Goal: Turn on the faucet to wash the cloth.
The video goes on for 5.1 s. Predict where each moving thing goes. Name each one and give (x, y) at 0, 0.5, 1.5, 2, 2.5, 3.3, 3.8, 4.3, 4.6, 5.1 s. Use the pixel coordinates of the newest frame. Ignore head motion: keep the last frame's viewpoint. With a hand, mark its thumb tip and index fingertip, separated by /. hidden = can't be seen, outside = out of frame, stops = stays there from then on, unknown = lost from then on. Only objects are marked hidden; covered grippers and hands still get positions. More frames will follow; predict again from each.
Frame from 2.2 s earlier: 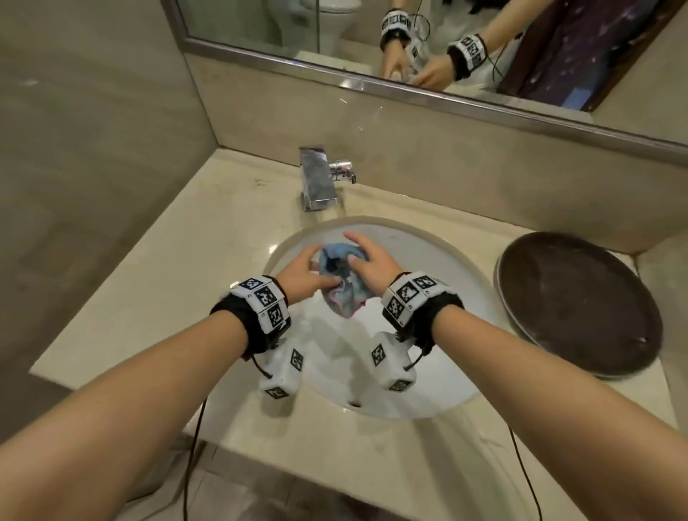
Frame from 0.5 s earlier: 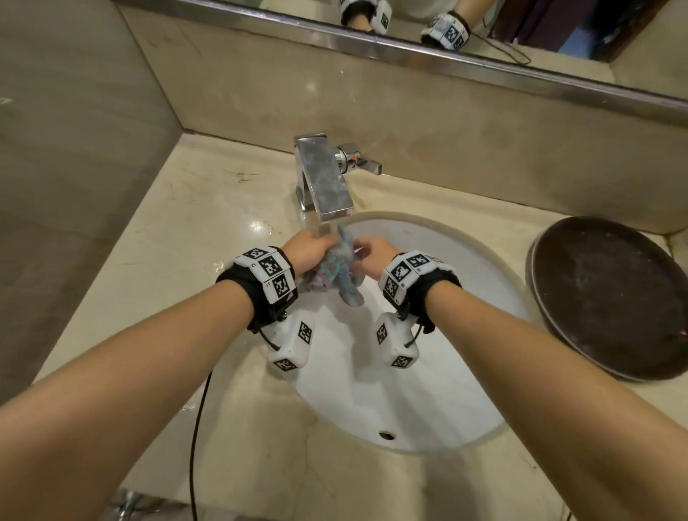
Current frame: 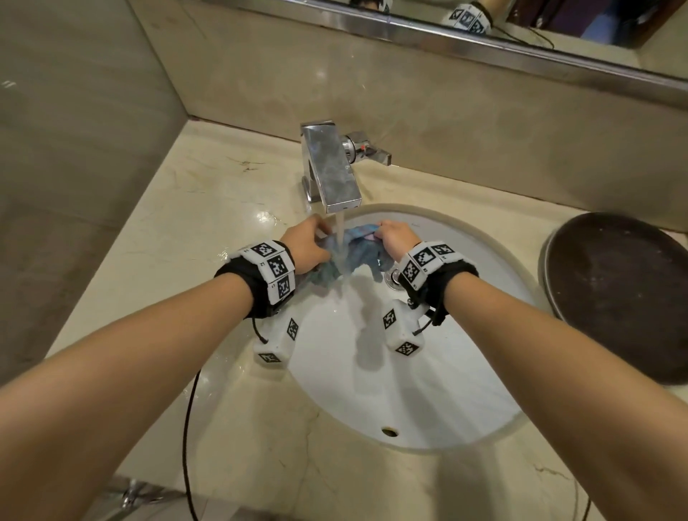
blue and pink striped cloth: (350, 252) (358, 261) (362, 273) (368, 270) (364, 266) (358, 267) (344, 277) (344, 259) (347, 257) (355, 253)
left hand: (327, 253)/(328, 232) (320, 222)/(328, 227) (326, 241)/(320, 238) (327, 241)/(334, 233) (326, 235)/(339, 232) (362, 240)/(355, 232) (351, 245)/(339, 228) (338, 231)/(345, 219) (342, 230)/(353, 217) (339, 256)/(331, 233)
right hand: (374, 237)/(374, 238) (371, 248)/(380, 253) (391, 265)/(390, 257) (409, 271)/(418, 269) (405, 252)/(407, 253) (367, 234)/(358, 238) (367, 203)/(342, 229) (361, 268)/(365, 238) (345, 272)/(348, 252) (359, 247)/(345, 237)

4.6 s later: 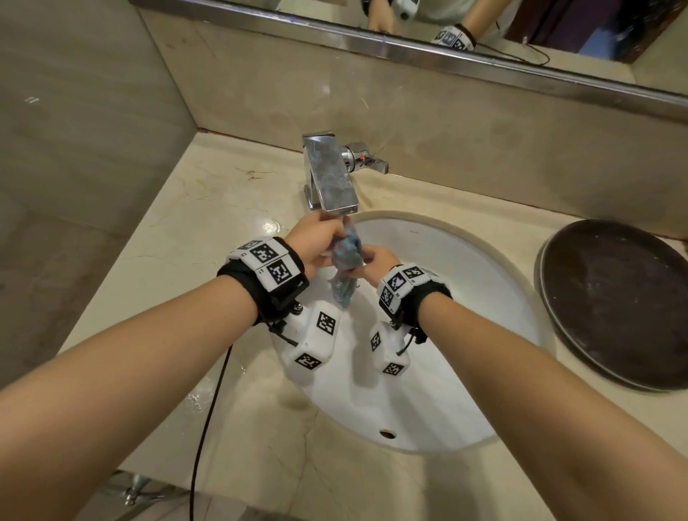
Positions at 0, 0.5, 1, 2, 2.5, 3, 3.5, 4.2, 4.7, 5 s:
blue and pink striped cloth: (346, 261) (354, 257) (347, 245) (341, 250) (355, 254) (383, 258) (390, 278) (392, 248) (403, 229) (415, 219)
left hand: (341, 235)/(352, 222) (338, 261)/(332, 238) (363, 270)/(359, 256) (354, 251)/(351, 236) (359, 276)/(369, 242) (393, 289)/(404, 280) (390, 279)/(386, 272) (396, 290)/(394, 269) (396, 237)/(381, 237) (395, 240)/(391, 228)
right hand: (344, 276)/(348, 257) (358, 252)/(344, 242) (366, 241)/(351, 221) (391, 191)/(402, 160) (374, 255)/(369, 181) (390, 273)/(381, 250) (397, 277)/(397, 278) (413, 279)/(391, 234) (400, 243)/(405, 244) (383, 273)/(390, 264)

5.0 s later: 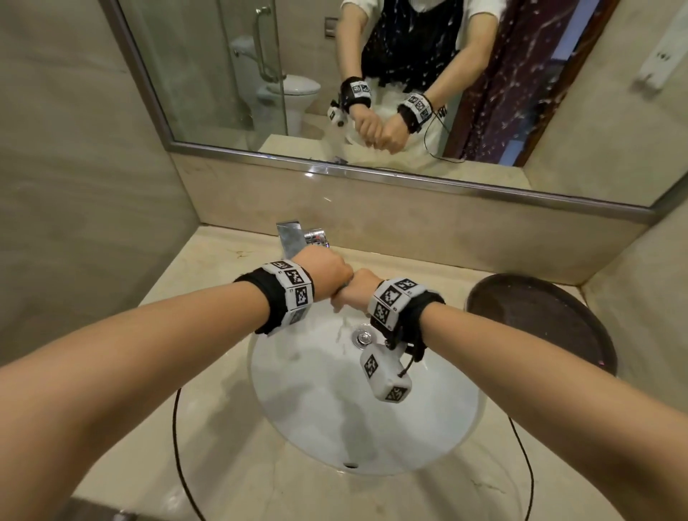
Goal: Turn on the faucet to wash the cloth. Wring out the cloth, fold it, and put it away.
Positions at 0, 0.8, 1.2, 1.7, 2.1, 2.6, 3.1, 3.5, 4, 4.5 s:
blue and pink striped cloth: (350, 270) (368, 244) (370, 240) (329, 243) (333, 238) (356, 230) (343, 267) (314, 271) (196, 304) (128, 297)
left hand: (338, 286)/(336, 279) (362, 245)/(358, 243) (349, 232)/(357, 215) (353, 210)/(345, 192) (351, 196)/(340, 189) (345, 220)/(342, 219) (335, 213)/(311, 223) (273, 258)/(246, 258) (141, 275)/(123, 283) (66, 328)/(44, 321)
right hand: (330, 310)/(336, 305) (366, 236)/(360, 243) (359, 237)/(360, 236) (346, 237)/(351, 217) (336, 231)/(341, 215) (382, 178)/(377, 195) (373, 174)/(380, 193) (340, 196)/(351, 211) (236, 227)/(242, 242) (192, 252)/(189, 260)

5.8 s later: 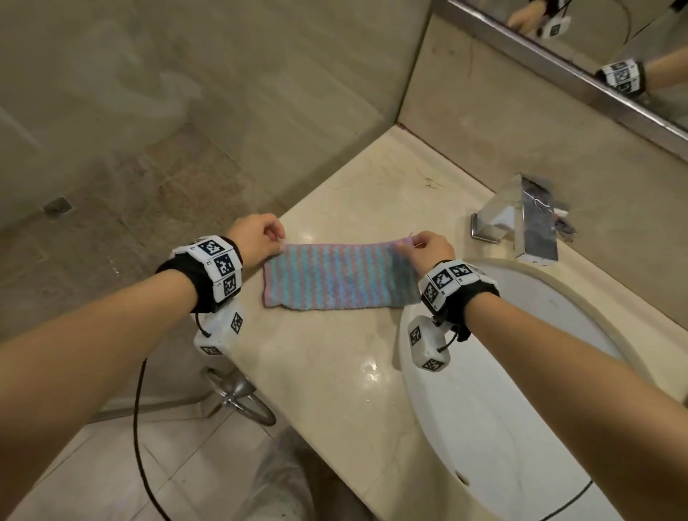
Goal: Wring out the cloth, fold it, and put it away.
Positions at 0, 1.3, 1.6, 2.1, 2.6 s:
blue and pink striped cloth: (341, 276) (294, 281) (293, 281) (334, 289) (598, 347)
left hand: (282, 248)/(282, 244) (277, 269)/(272, 265) (264, 286)/(258, 264) (292, 260)/(285, 251) (525, 296)/(518, 288)
right hand: (403, 239)/(406, 248) (304, 246)/(306, 258) (320, 268)/(329, 277) (356, 281)/(368, 275) (600, 313)/(614, 327)

